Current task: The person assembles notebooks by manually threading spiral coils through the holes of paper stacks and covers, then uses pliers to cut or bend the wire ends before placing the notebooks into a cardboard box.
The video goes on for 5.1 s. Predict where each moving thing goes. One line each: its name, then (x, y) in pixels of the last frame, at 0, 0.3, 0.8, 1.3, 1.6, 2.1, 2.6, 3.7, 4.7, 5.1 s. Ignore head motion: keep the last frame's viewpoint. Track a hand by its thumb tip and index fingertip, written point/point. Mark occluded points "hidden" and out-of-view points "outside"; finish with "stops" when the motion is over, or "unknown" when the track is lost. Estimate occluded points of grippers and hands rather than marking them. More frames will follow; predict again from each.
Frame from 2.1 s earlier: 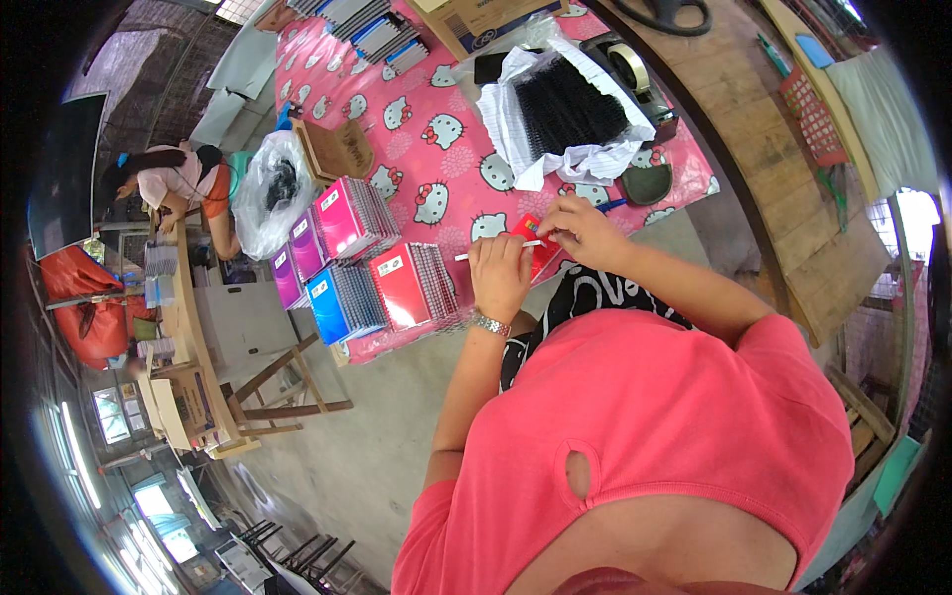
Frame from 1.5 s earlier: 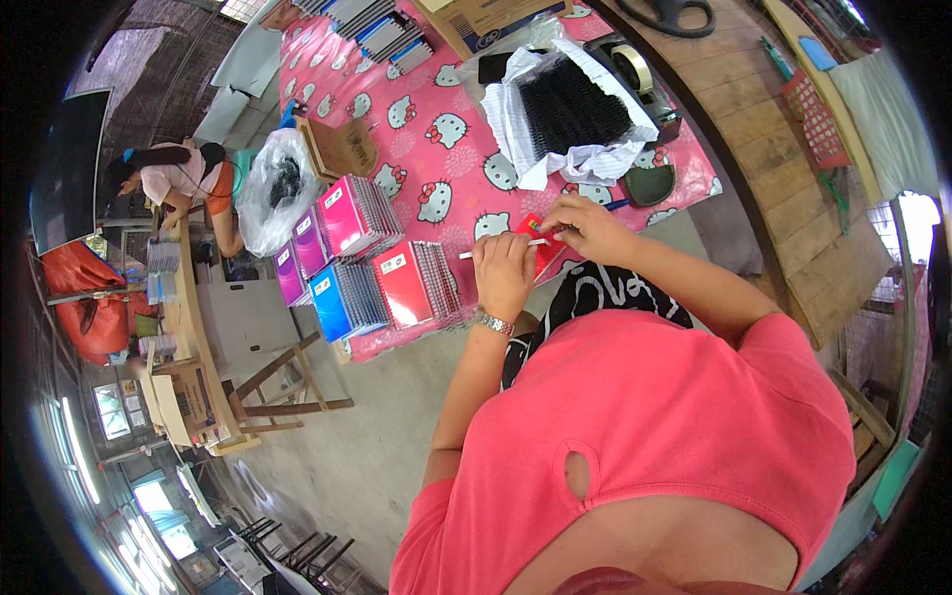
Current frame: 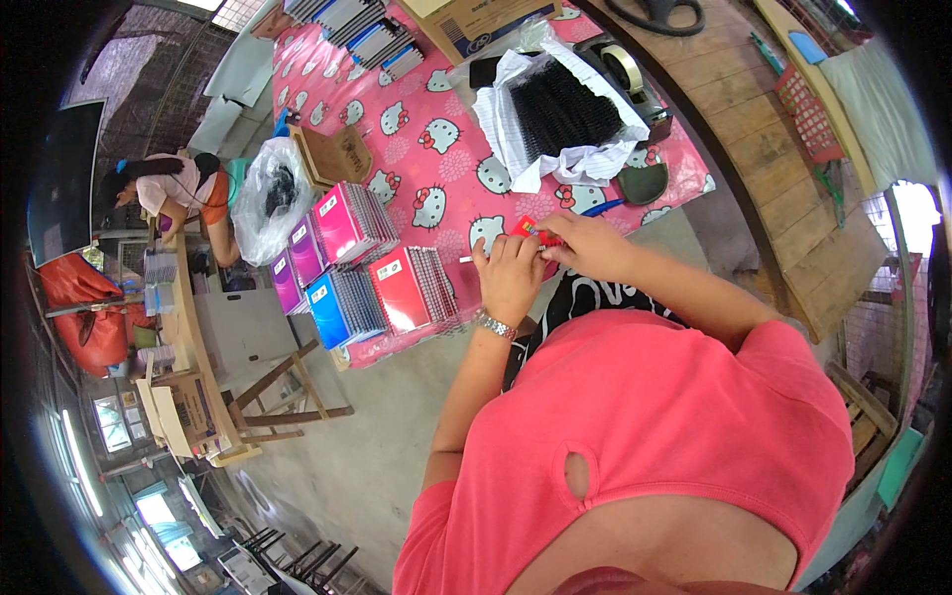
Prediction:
red notebook: (506, 257) (507, 259) (521, 263) (520, 262) (519, 263) (524, 260) (520, 252) (488, 224) (395, 286) (395, 291)
red notebook: (531, 235) (531, 235) (531, 235) (531, 235) (531, 235) (531, 235) (531, 235) (531, 235) (531, 235) (517, 252)
blue-handled pliers: (598, 210) (598, 210) (598, 210) (598, 210) (598, 210) (598, 210) (598, 210) (527, 275) (605, 198) (605, 198)
dark green rubber pad: (641, 183) (629, 178) (549, 238) (539, 237) (523, 232) (531, 214) (661, 177) stops
black spiral coil: (541, 247) (542, 257) (536, 258) (533, 256) (523, 252) (526, 248) (507, 229) (498, 221) (414, 284) (415, 285)
left hand: (540, 254)/(532, 240) (541, 263)/(532, 249) (537, 267)/(522, 250) (537, 263)/(513, 244) (514, 260)/(496, 245) (513, 255)/(498, 244) (480, 260)/(477, 253) (471, 262)/(462, 244) (394, 292)/(370, 280) (547, 271)/(537, 251)
right hand: (547, 245)/(543, 225) (618, 186)/(629, 170) (564, 252)/(549, 238) (548, 240)/(523, 232) (536, 249)/(512, 243) (533, 234)/(523, 212) (608, 227)/(614, 207) (535, 281)/(547, 274) (516, 113)/(520, 107) (518, 100)/(524, 99)

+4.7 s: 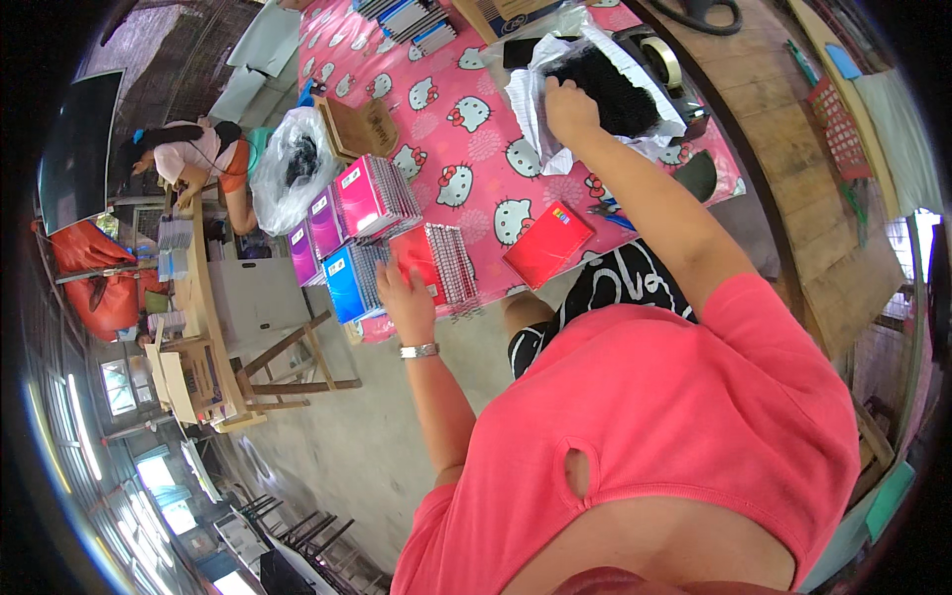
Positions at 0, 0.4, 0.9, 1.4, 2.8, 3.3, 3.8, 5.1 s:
dark green rubber pad: (696, 177) (696, 177) (696, 177) (696, 177) (581, 234) (574, 230) (568, 227) (545, 228)
black spiral coil: hidden (555, 111) (562, 216) (565, 227) (553, 240) (544, 249) stops
left hand: (415, 267)/(391, 253) (571, 258)/(564, 237) (541, 242)/(537, 230) (545, 238)/(540, 226) (560, 250)/(546, 232) (542, 257)/(527, 244) (543, 256)/(530, 241) (535, 254)/(524, 237)
right hand: (552, 96)/(556, 91) (555, 84)/(560, 83) (579, 216)/(563, 207) (580, 230)/(564, 221) (595, 246)/(558, 233) (552, 239)/(549, 214) (565, 226)/(566, 215) (559, 241)/(547, 230)

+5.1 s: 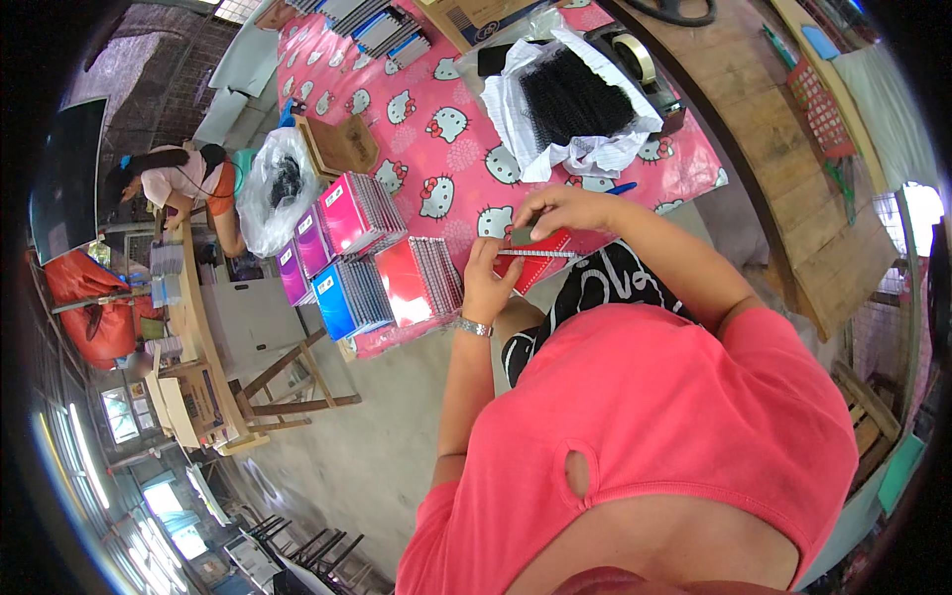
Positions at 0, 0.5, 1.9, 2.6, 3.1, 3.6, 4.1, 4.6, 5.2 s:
red notebook: (531, 263) (531, 256) (525, 231) (401, 281) stops
red notebook: (549, 242) (549, 242) (549, 242) (549, 242) (520, 241) (498, 249) (508, 255) (508, 257) (502, 262)
blue-handled pliers: (619, 190) hidden (517, 276) (609, 205) stops
dark green rubber pad: (525, 234) (565, 211) (678, 166) (678, 166) (678, 166) (678, 166) (678, 166) (678, 166) (677, 154)
black spiral coil: (535, 253) (531, 244) (515, 226) (422, 275) stops
black spiral coil: hidden hidden hidden hidden (534, 133) (539, 189) (543, 244) (542, 246) (543, 259)
left hand: (519, 260)/(507, 244) (511, 254)/(501, 243) (492, 265)/(490, 254) (399, 316)/(388, 312) (549, 263)/(543, 250) (517, 250)/(510, 232) (530, 259)/(524, 243) (535, 257)/(527, 242) (536, 264)/(531, 253)
right hand: (542, 245)/(529, 235) (570, 233)/(559, 212) (514, 286)/(520, 276) (554, 139)/(553, 124) (550, 136)/(530, 113) (540, 283)/(536, 225) (555, 243)/(542, 236) (554, 252)/(546, 242) (646, 185)/(636, 160)

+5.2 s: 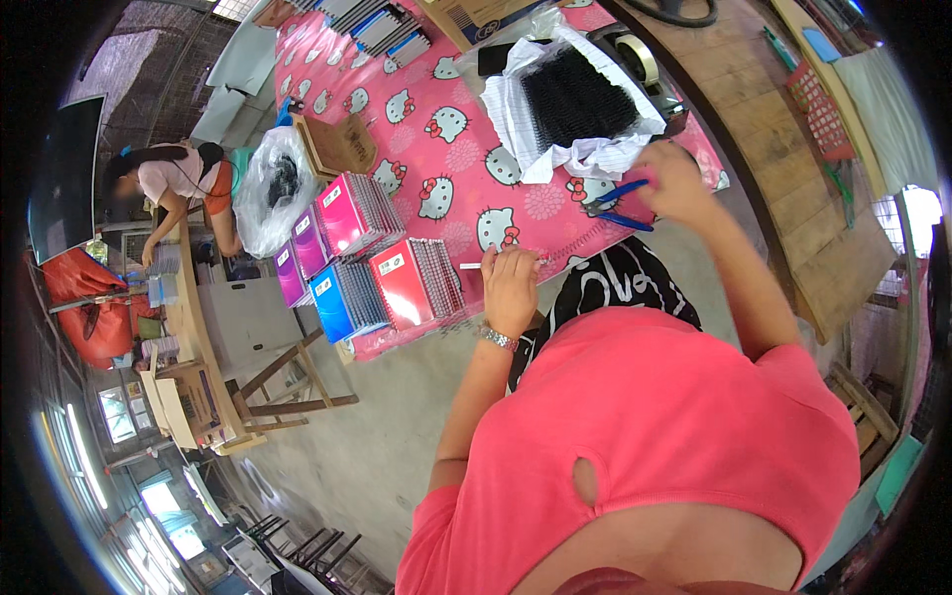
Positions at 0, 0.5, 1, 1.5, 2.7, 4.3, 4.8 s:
red notebook: (506, 266) (507, 274) (514, 270) (529, 262) (513, 242) (405, 288) (399, 285)
blue-handled pliers: (611, 207) (611, 207) (611, 207) (611, 207) (611, 207) (537, 260) (478, 269)
dark green rubber pad: (680, 158) (564, 237) (540, 251) (536, 231) (671, 171) stops
black spiral coil: (544, 262) (537, 270) (523, 266) (532, 256) (505, 239) (416, 281) (420, 279)
left hand: (537, 267)/(532, 256) (525, 274)/(520, 260) (530, 271)/(512, 259) (519, 266)/(505, 253) (478, 264)/(477, 257) (380, 253)/(380, 246) (412, 294)/(388, 264)
right hand: (648, 188)/(638, 163) (579, 250)/(551, 237) (559, 261)/(529, 257) (545, 251)/(521, 243) (670, 197)/(682, 178) (532, 256)/(520, 262) (493, 277)/(475, 254)

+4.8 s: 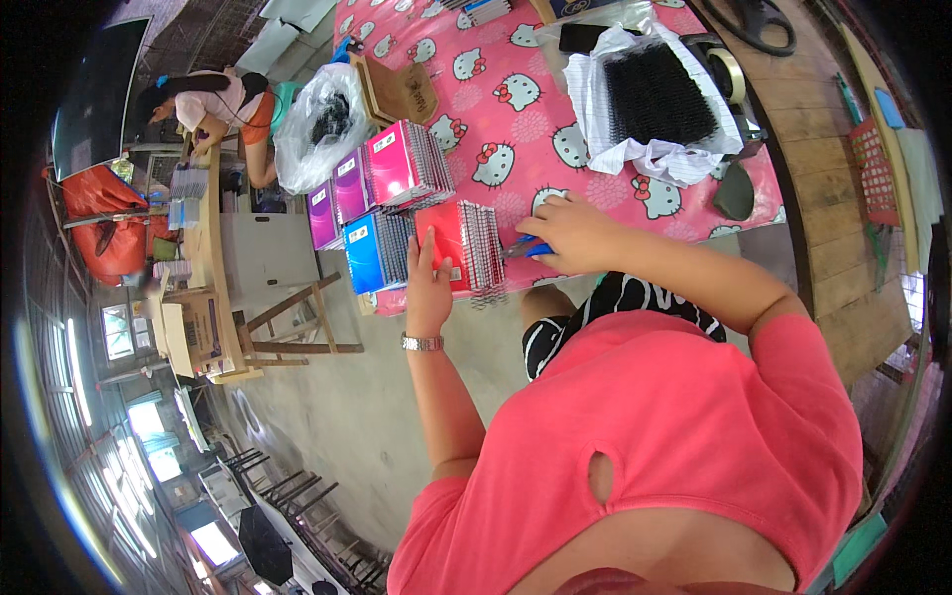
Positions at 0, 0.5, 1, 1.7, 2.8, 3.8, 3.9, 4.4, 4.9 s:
blue-handled pliers: (528, 247) (481, 276) (487, 273) (490, 274) (532, 253) (526, 251) stops
left hand: (451, 259)/(431, 224) (474, 295)/(467, 299) (477, 299)/(477, 299) (488, 304)/(490, 295) (503, 321)/(510, 342) (393, 332)/(391, 315) (394, 337)/(396, 322) (285, 233)/(310, 216) (415, 162)/(418, 149)
right hand: (541, 258)/(526, 231) (509, 257)/(494, 247) (518, 253)/(507, 246) (539, 249)/(526, 231) (555, 231)/(545, 203) stops

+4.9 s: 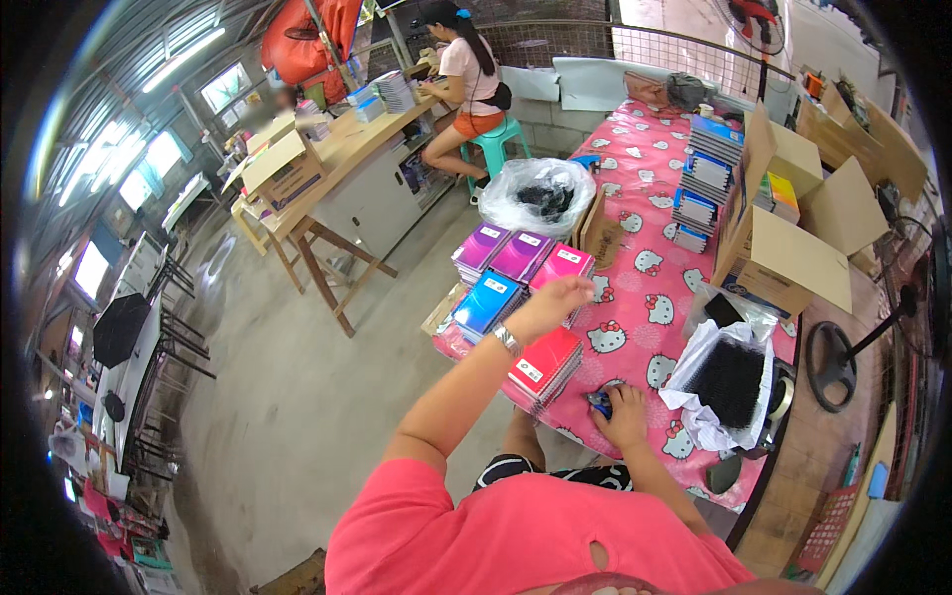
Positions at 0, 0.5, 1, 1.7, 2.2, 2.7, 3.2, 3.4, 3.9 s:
left hand: (592, 294)/(595, 287) (608, 350)/(613, 328) (633, 444)/(638, 438) (583, 499)/(584, 499) (560, 482)/(559, 483) (549, 475)/(546, 475) (543, 473)/(538, 473) stops

